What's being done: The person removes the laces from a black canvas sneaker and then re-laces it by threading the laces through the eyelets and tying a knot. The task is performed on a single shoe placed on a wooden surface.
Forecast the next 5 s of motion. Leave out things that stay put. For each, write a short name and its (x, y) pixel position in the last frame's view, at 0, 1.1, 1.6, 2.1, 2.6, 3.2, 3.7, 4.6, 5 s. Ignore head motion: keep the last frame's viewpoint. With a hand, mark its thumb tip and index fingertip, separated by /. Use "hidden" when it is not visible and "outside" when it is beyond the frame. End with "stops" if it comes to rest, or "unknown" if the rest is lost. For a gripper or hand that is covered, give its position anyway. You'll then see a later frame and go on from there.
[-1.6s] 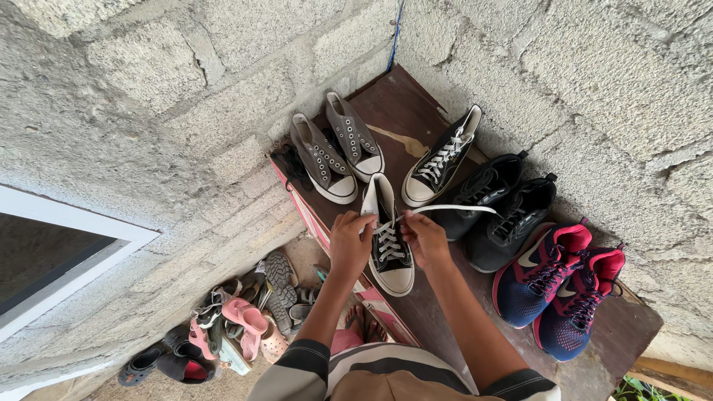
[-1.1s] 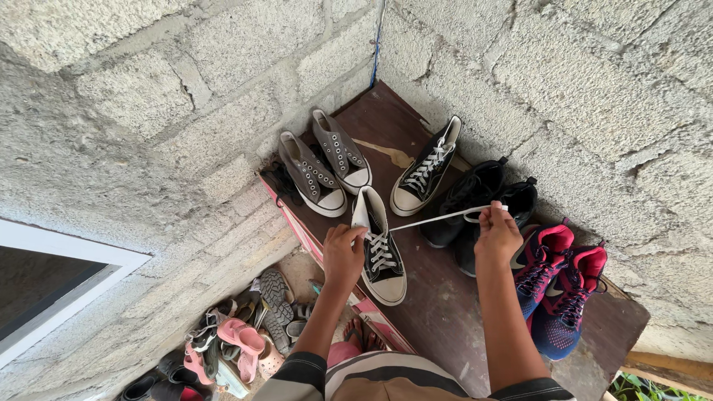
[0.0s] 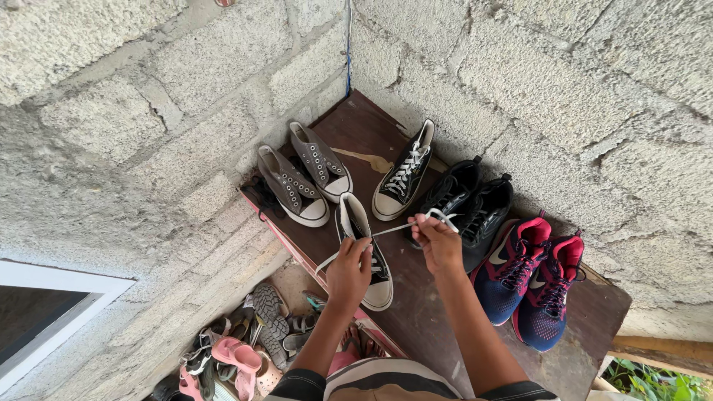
black canvas high-top sneaker: (367, 254) (353, 248) (367, 252) (362, 253) (363, 253) (362, 253) stops
white shoelace: (387, 232) (398, 262) (366, 247) (358, 248) (348, 240) (365, 243) (339, 241) (336, 246) (327, 249)
left hand: (370, 248)/(370, 239) (381, 260)/(380, 259) (353, 239)/(346, 232) (349, 242)/(346, 232) (292, 236)/(297, 233) (348, 237)/(348, 233) (278, 237)/(278, 237) (324, 247)/(331, 253) (210, 270)/(222, 264)
right hand: (422, 218)/(417, 219) (504, 213)/(498, 206) (378, 237)/(377, 232) (356, 241)/(356, 238) (374, 243)/(376, 239) (375, 249)/(376, 233) (374, 251)/(378, 227) (353, 258)/(348, 251) (374, 248)/(374, 242)

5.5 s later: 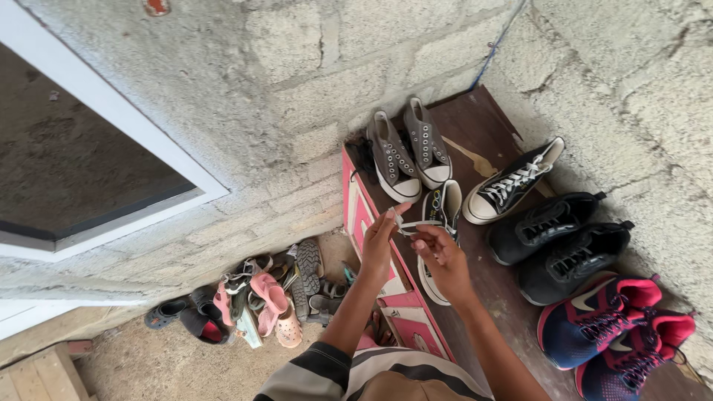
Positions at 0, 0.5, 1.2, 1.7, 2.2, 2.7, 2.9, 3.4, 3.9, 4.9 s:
white shoelace: (417, 226) (425, 232) (437, 233) (438, 236) (439, 238) (445, 228) (465, 221) (449, 229) (445, 227) (450, 224)
left hand: (391, 209)/(407, 204) (424, 240)/(414, 229) (425, 221)/(424, 220) (439, 226)/(435, 228) (439, 225)/(434, 227) (436, 224)/(439, 222) (425, 224)/(433, 220) (423, 221)/(433, 206) (424, 222)/(419, 204) (445, 237)/(436, 233)
right hand: (419, 245)/(419, 230) (432, 243)/(428, 237) (441, 219)/(451, 214) (452, 222)/(451, 216) (453, 222)/(450, 215) (476, 220)/(473, 219) (551, 220)/(558, 223) (483, 223)/(482, 218) (457, 225)/(459, 211) (467, 219)/(461, 217)

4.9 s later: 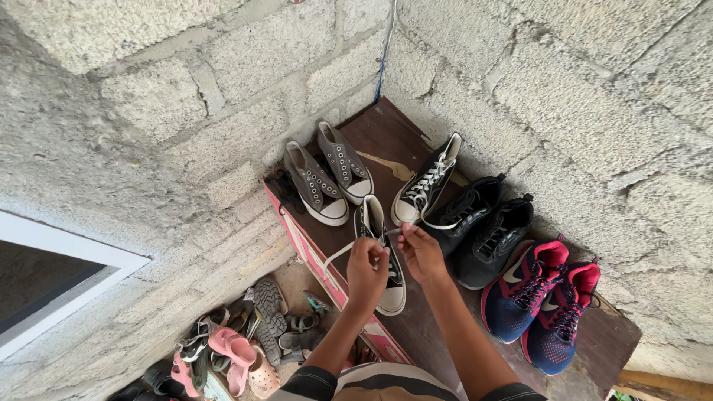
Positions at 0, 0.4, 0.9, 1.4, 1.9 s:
white shoelace: (391, 234) (420, 237) (430, 248) (423, 252) (384, 250)
left hand: (388, 248)/(379, 246) (417, 246)/(417, 237) (427, 254)/(425, 229) (419, 261)/(416, 259) (380, 237)/(367, 233)
right hand: (406, 224)/(401, 223) (450, 227)/(441, 226) (452, 234)/(447, 235) (455, 226)/(446, 225) (392, 242)/(391, 237)

